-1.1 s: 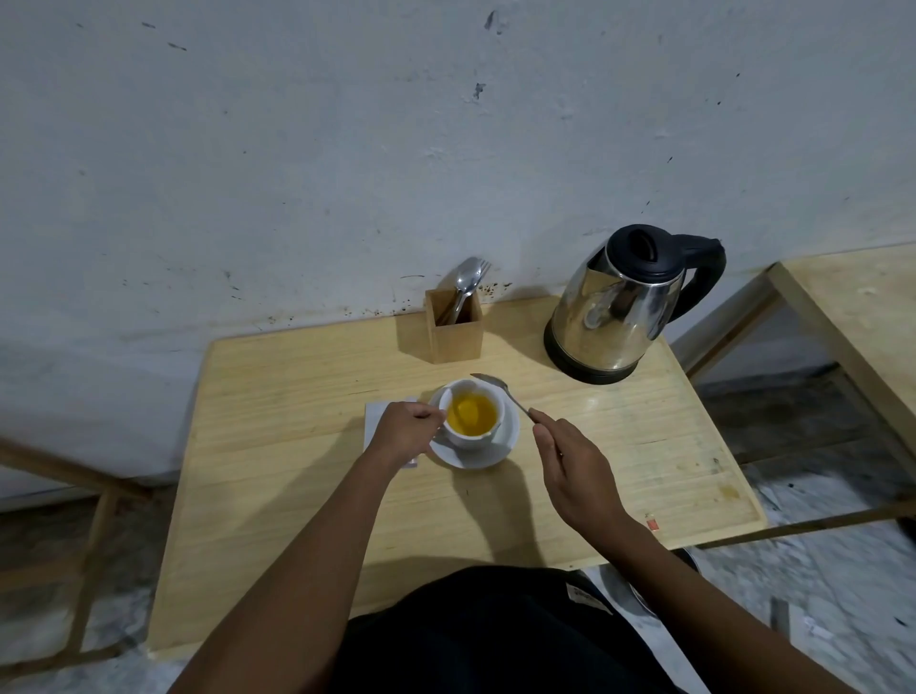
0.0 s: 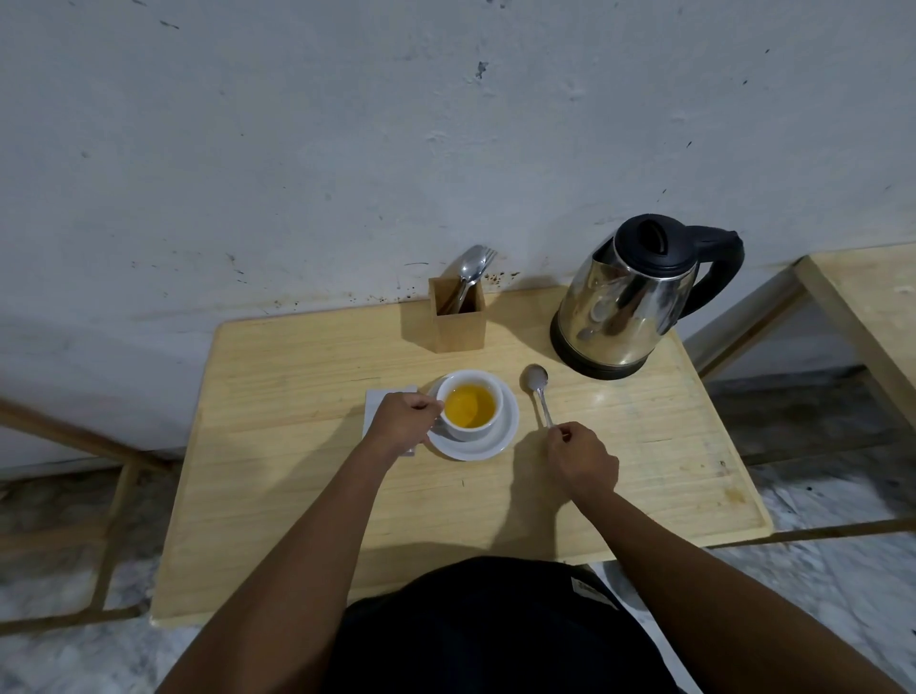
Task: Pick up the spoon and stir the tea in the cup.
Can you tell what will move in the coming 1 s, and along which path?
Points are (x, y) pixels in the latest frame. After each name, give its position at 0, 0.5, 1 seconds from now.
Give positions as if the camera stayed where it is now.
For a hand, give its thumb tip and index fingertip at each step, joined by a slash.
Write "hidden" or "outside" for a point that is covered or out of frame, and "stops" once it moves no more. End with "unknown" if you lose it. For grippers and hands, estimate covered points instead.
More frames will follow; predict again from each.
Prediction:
right hand: (560, 428)/(553, 433) (556, 431)/(560, 419) (550, 425)/(553, 413)

